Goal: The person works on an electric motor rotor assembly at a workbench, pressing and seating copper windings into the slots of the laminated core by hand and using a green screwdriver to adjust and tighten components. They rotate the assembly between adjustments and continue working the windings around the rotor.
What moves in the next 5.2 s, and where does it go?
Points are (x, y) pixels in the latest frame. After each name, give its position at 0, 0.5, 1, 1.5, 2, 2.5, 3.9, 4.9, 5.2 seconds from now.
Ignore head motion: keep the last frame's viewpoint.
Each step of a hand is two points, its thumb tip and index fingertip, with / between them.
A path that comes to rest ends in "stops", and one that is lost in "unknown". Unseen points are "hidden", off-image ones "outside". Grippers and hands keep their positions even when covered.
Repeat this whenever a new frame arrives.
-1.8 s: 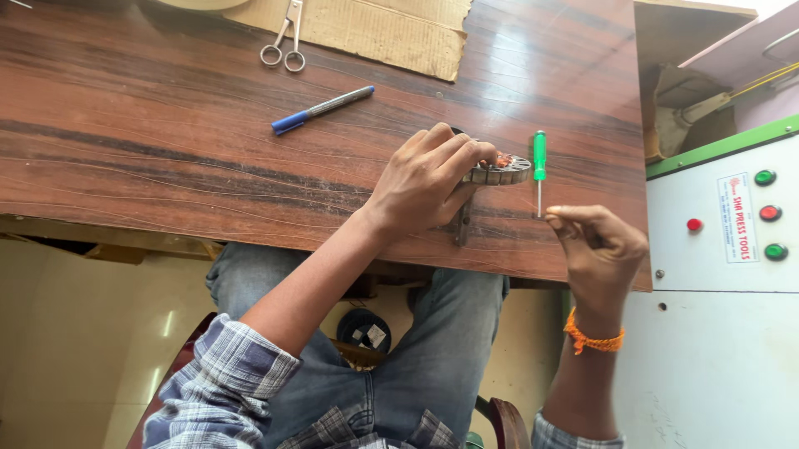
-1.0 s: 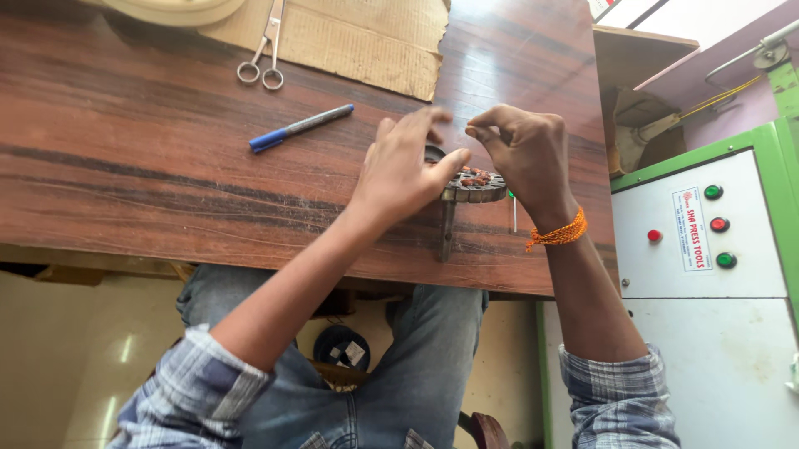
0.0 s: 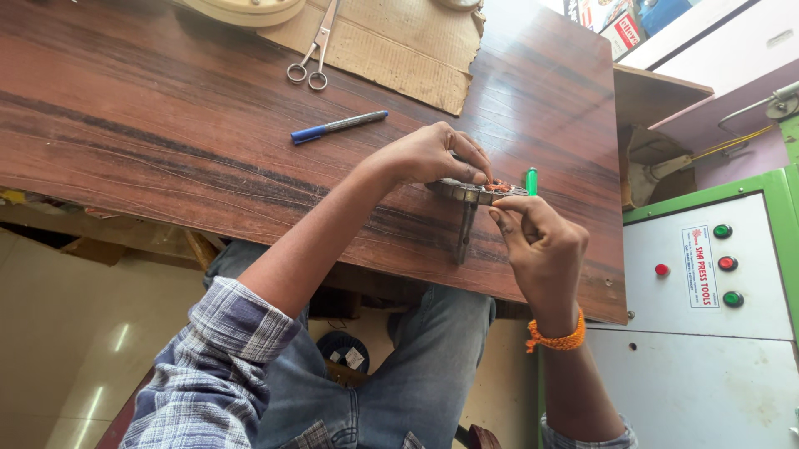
motor rotor with copper windings and shaft: (477, 192) (482, 193) (489, 199) (491, 200) (481, 198) (473, 196) (495, 204) (485, 199) (484, 199)
left hand: (481, 185)/(490, 175) (487, 186)/(491, 172) (490, 211)/(512, 187) (484, 214)/(504, 185) (499, 182)/(496, 149) (478, 188)/(489, 179) (481, 209)/(503, 187) (496, 161)/(484, 128) (494, 181)/(500, 179)
right hand: (496, 208)/(501, 199) (469, 236)/(466, 230) (530, 235)/(531, 228) (526, 172)/(527, 165) (503, 155)/(504, 151) (500, 205)/(501, 200) (522, 185)/(529, 183) (500, 151)/(502, 145) (509, 149)/(514, 146)

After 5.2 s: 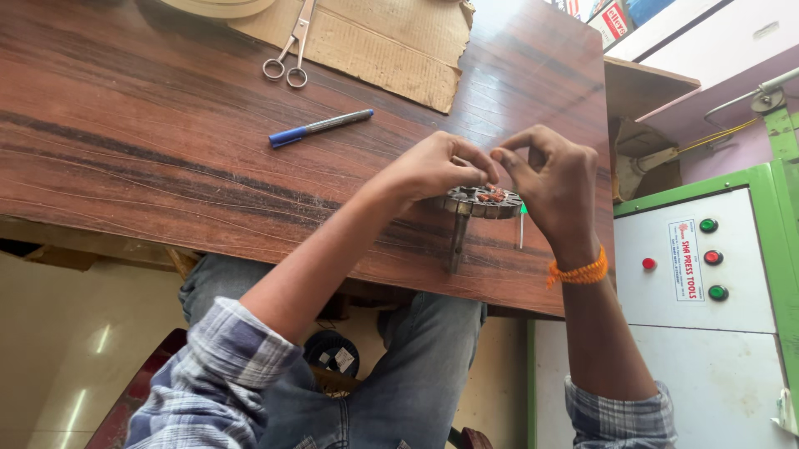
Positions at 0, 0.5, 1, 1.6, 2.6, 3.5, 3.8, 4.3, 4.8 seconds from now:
motor rotor with copper windings and shaft: (474, 201) (473, 200) (474, 197) (484, 204) (475, 200) (457, 199) (461, 197) (482, 206) (486, 205)
left hand: (484, 182)/(491, 179) (473, 190)/(482, 185) (471, 179)/(482, 175) (474, 217)/(490, 185) (482, 176)/(468, 149) (464, 187)/(472, 184) (460, 188)/(473, 182) (479, 222)/(494, 192) (475, 214)/(490, 188)
right hand: (500, 150)/(505, 146) (498, 216)/(501, 210) (453, 254)/(453, 250) (536, 240)/(538, 239) (489, 152)/(487, 146) (487, 214)/(488, 205) (468, 232)/(467, 228) (480, 266)/(478, 260) (538, 201)/(543, 197)

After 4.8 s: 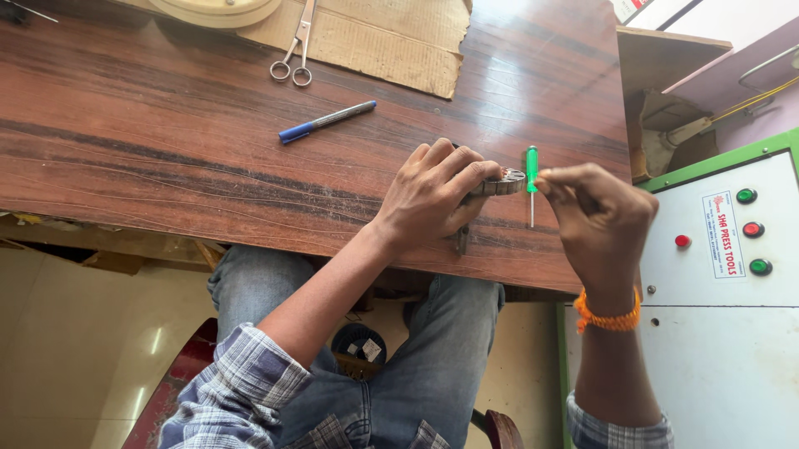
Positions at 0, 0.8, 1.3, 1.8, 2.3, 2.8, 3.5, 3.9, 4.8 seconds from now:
left hand: (482, 194)/(494, 167) (484, 201)/(495, 170) (502, 159)/(496, 144) (480, 177)/(489, 164) (492, 204)/(502, 165) (485, 196)/(498, 163) (495, 168)/(473, 159) (488, 171)/(493, 160) (489, 197)/(496, 166)
right hand: (544, 176)/(548, 172) (530, 145)/(534, 143) (495, 128)/(498, 124) (502, 195)/(504, 190) (482, 232)/(482, 225) (545, 199)/(550, 199) (497, 133)/(507, 130) (506, 144)/(512, 142) (479, 235)/(477, 233)

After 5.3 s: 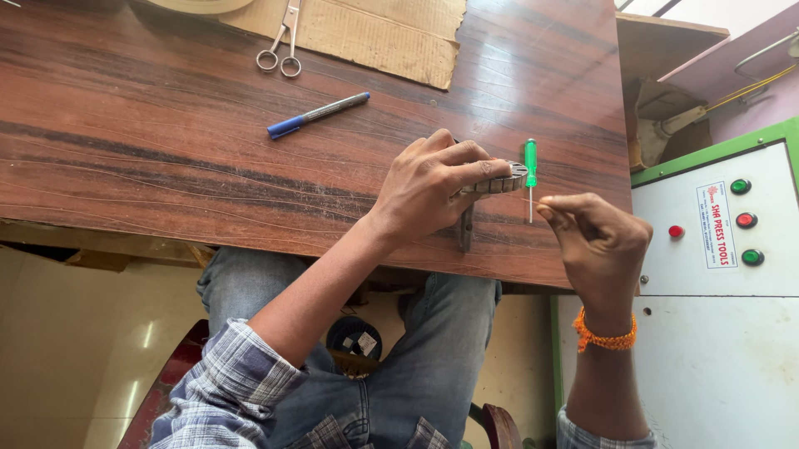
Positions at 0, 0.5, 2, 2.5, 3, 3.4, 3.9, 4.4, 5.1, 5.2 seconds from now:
motor rotor with copper windings and shaft: (491, 183) (480, 182) (485, 178) (492, 179) (490, 183) (490, 183) (487, 186) (475, 179) (485, 182) (484, 182)
left hand: (483, 195)/(508, 168) (492, 203)/(490, 155) (482, 172)/(493, 159) (490, 196)/(505, 164) (482, 196)/(499, 162) (481, 196)/(500, 168) (481, 209)/(503, 159) (478, 198)/(482, 144) (490, 201)/(500, 161) (494, 208)/(500, 160)
right hand: (546, 202)/(549, 198) (513, 143)/(514, 140) (508, 204)/(502, 198) (496, 229)/(490, 224) (534, 212)/(541, 211) (526, 170)/(536, 175) (502, 130)/(510, 133) (508, 168)/(515, 168) (500, 213)/(502, 207) (488, 223)/(487, 220)

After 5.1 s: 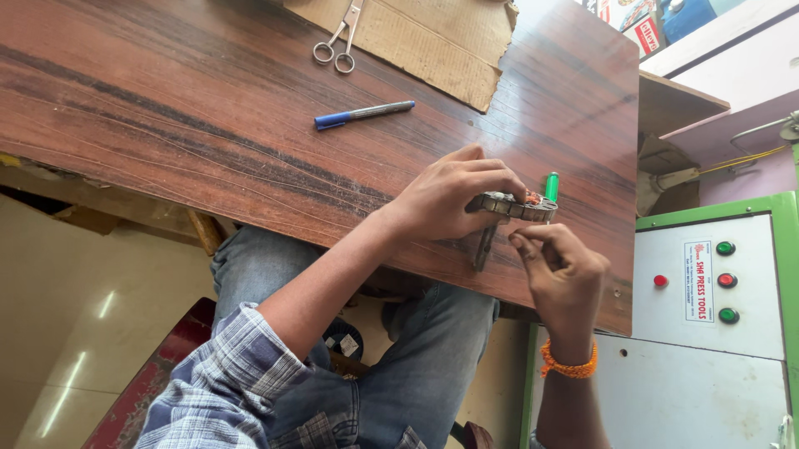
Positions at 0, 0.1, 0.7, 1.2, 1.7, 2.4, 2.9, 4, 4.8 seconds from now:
left hand: (511, 226)/(529, 190) (515, 233)/(530, 189) (509, 219)/(529, 195) (502, 222)/(526, 192) (499, 220)/(517, 184) (507, 226)/(536, 150) (515, 220)/(535, 186) (495, 221)/(531, 186) (505, 225)/(537, 145)
right hand: (517, 238)/(520, 233) (503, 246)/(503, 244) (570, 236)/(579, 241) (553, 181)/(562, 187) (530, 163)/(545, 164) (531, 223)/(540, 220) (503, 254)/(500, 251) (528, 162)/(536, 165) (532, 222)/(539, 219)

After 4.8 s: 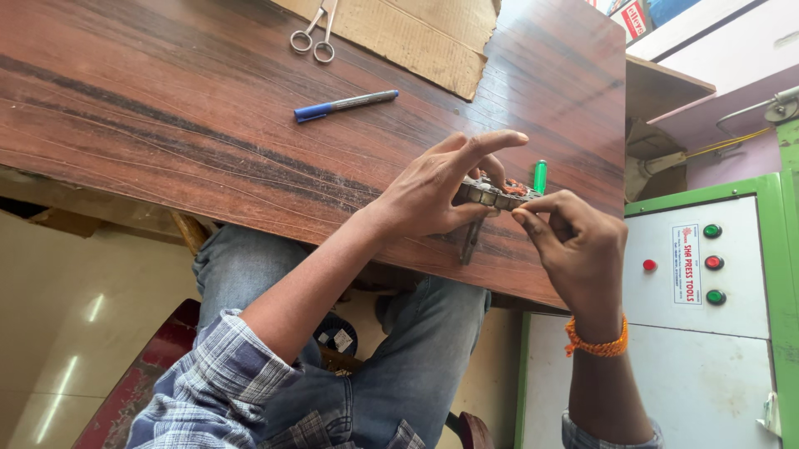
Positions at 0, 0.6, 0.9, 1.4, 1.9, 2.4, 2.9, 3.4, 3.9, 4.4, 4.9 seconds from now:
motor rotor with copper windings and shaft: (492, 196) (511, 202) (511, 202) (506, 201) (505, 197) (497, 196) (500, 196) (509, 201) (503, 202) (495, 199) (494, 199)
left hand: (493, 214)/(522, 131) (500, 204)/(518, 178) (496, 201)/(516, 178) (490, 209)/(522, 165) (524, 176)/(522, 162) (496, 193)/(506, 180) (506, 186)/(515, 174) (507, 210)/(525, 184) (497, 216)/(518, 184) (509, 171)/(512, 156) (507, 184)/(514, 178)
right hand: (519, 210)/(527, 206) (523, 248)/(519, 242) (564, 218)/(572, 225) (531, 148)/(536, 149) (526, 143)/(539, 144) (524, 213)/(528, 208) (490, 238)/(490, 236) (549, 239)/(551, 237) (552, 166)/(556, 166) (526, 153)/(530, 152) (522, 175)/(530, 172)

